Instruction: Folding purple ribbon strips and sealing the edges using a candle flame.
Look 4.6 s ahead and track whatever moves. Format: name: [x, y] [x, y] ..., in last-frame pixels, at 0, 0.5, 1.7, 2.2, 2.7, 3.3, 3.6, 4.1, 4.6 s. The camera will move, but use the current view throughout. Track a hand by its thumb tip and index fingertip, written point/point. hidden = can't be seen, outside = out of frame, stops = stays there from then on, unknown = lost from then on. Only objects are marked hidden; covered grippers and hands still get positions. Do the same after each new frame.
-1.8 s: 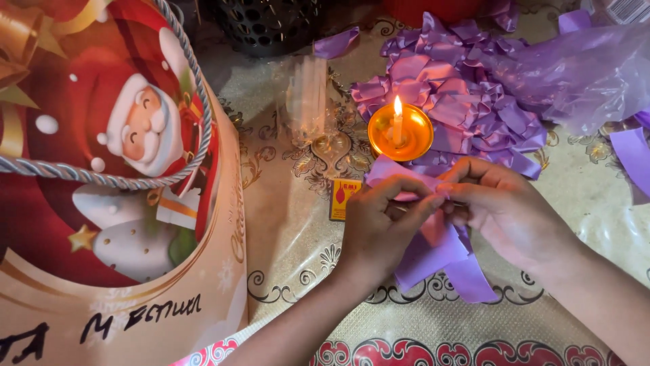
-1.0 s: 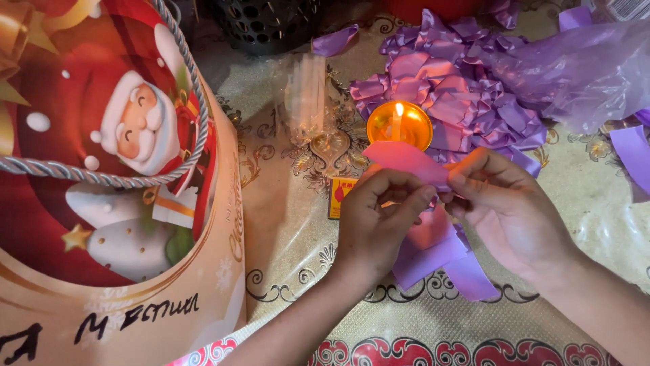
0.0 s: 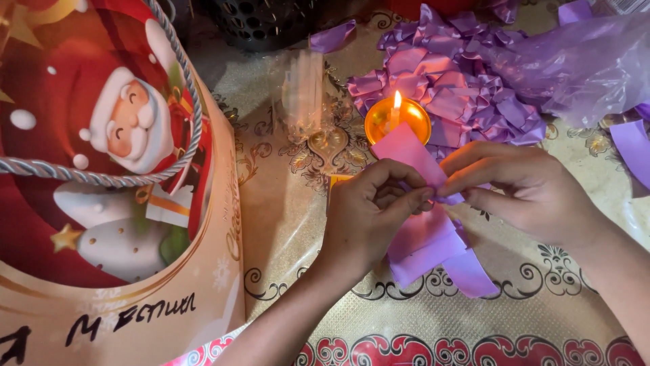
purple ribbon strip: [411, 156] [410, 157] [406, 167] [416, 164] [415, 175] stops
left hand: [430, 193]/[422, 187] [428, 193]/[423, 189] [426, 189]/[414, 195] [419, 185]/[420, 156] [442, 193]/[424, 165] [426, 187]/[428, 169] [423, 183]/[429, 165] [441, 192]/[429, 159] [441, 197]/[427, 153]
right hand: [457, 197]/[444, 193] [444, 203]/[444, 195] [448, 195]/[438, 187] [463, 182]/[455, 171] [459, 185]/[446, 171] [451, 187]/[449, 182] [449, 187]/[444, 184] [448, 194]/[448, 191] [446, 189]/[450, 191]

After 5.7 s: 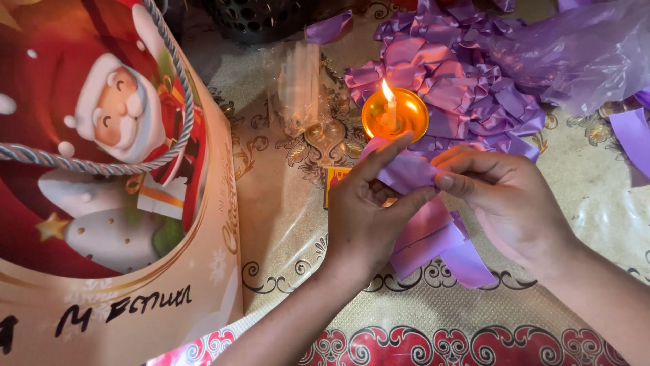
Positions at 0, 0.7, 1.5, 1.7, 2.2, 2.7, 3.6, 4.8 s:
purple ribbon strip: [405, 170] [405, 174] [397, 172] [397, 171] [421, 165] [421, 142] [412, 126] [419, 142]
left hand: [431, 188]/[413, 136] [436, 196]/[413, 143] [422, 182]/[399, 161] [418, 178]/[397, 162] [406, 174]/[415, 156] [414, 175]/[424, 167] [412, 173]/[413, 153] [405, 177]/[413, 156]
right hand: [442, 183]/[438, 175] [442, 168]/[438, 182] [440, 174]/[433, 182] [436, 180]/[431, 174] [451, 159]/[447, 154] [421, 114]/[423, 123] [409, 96]/[410, 105] [408, 112]/[412, 125]

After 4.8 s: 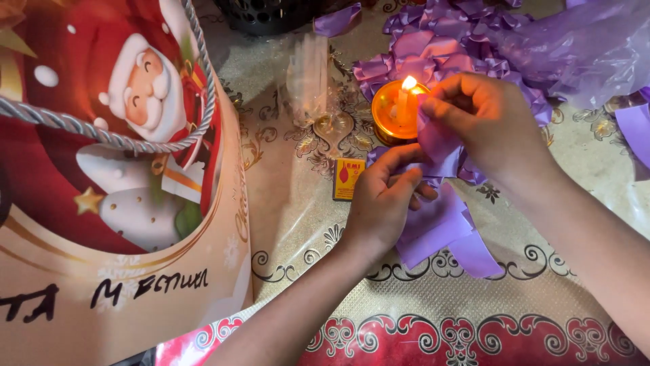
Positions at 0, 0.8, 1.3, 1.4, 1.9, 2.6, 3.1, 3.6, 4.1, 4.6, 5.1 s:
purple ribbon strip: [435, 134] [423, 180] [423, 184] [422, 183] [423, 179] [436, 159] [447, 146] [456, 146] [464, 157] [462, 162] [458, 151]
left hand: [419, 169]/[426, 150] [456, 183]/[442, 158] [443, 187]/[428, 156] [454, 188]/[426, 156] [430, 174]/[418, 149] [414, 168]/[426, 154] [428, 176]/[431, 149] [433, 180]/[442, 154] [421, 174]/[448, 176] [448, 195]/[454, 167] [449, 184]/[455, 184]
right hand: [424, 104]/[428, 118] [463, 176]/[458, 174] [459, 178]/[461, 179] [459, 180]/[459, 181] [460, 179]/[459, 175] [448, 190]/[443, 145] [449, 178]/[450, 170] [456, 180]/[461, 167] [462, 184]/[501, 164] [463, 192]/[485, 159] [470, 183]/[496, 155]

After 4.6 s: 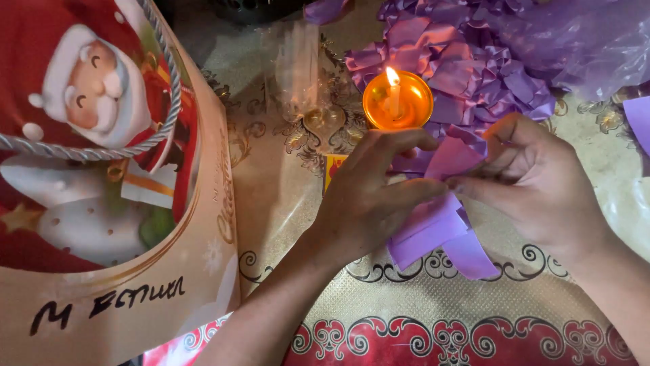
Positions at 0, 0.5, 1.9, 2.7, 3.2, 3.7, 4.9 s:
purple ribbon strip: [453, 158] [449, 146] [431, 167] [436, 146] [422, 98] [418, 92] [412, 97]
left hand: [438, 193]/[444, 164] [438, 181]/[445, 182] [436, 184]/[406, 165] [418, 168]/[423, 158] [415, 183]/[418, 158] [417, 181]/[419, 158] [416, 178]/[418, 155]
right hand: [455, 189]/[478, 154] [462, 180]/[490, 149] [456, 186]/[452, 165] [440, 146]/[446, 139] [422, 86]/[432, 91] [416, 77]/[423, 79] [412, 82]/[419, 80]

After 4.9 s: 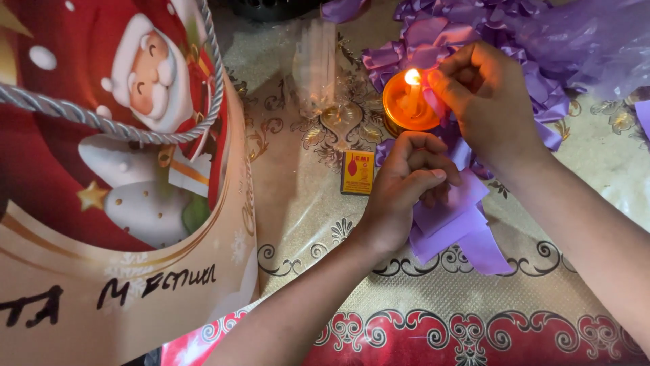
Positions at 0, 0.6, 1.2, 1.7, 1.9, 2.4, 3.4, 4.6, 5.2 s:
purple ribbon strip: [433, 96] [434, 99] [465, 139] [445, 155] [443, 155] [436, 162] [442, 152] [454, 154] [527, 102]
left hand: [438, 174]/[439, 152] [438, 174]/[441, 152] [445, 154]/[458, 149] [448, 164]/[437, 160] [445, 162]/[433, 159] [453, 166]/[419, 158] [454, 172]/[431, 142] [447, 170]/[433, 149] [439, 177]/[429, 152]
right hand: [434, 80]/[441, 79] [436, 85]/[444, 88] [485, 156]/[488, 154] [478, 164]/[480, 158] [475, 167]/[480, 160] [467, 170]/[470, 163] [474, 158]/[480, 152] [472, 173]/[490, 145] [535, 112]/[543, 80]

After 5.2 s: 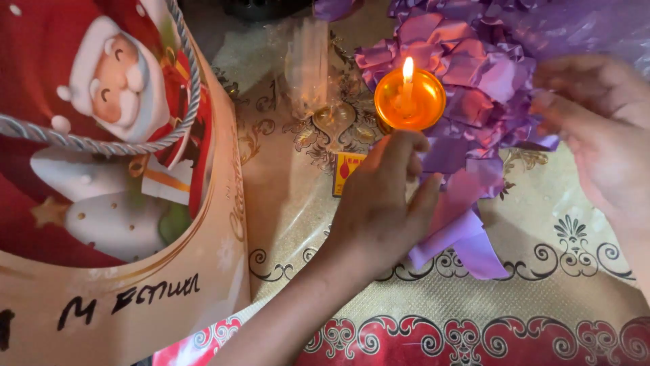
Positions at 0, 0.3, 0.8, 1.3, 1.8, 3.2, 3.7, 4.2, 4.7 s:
purple ribbon strip: [453, 199] [453, 199] [452, 159] [453, 160] [445, 138] [437, 145] [432, 140] [433, 135] [434, 133]
left hand: [432, 180]/[421, 155] [411, 224]/[418, 202] [414, 163]/[413, 169] [433, 155]/[416, 115] [433, 179]/[451, 158] [444, 166]/[426, 162] [444, 171]/[434, 166] [449, 172]/[438, 166] [438, 175]/[441, 169]
right hand: [530, 112]/[538, 79] [510, 124]/[513, 111] [468, 185]/[450, 178] [471, 173]/[471, 158] [477, 163]/[471, 169] [489, 155]/[470, 141] [475, 172]/[465, 161] [470, 169]/[462, 172] [461, 174]/[464, 171]

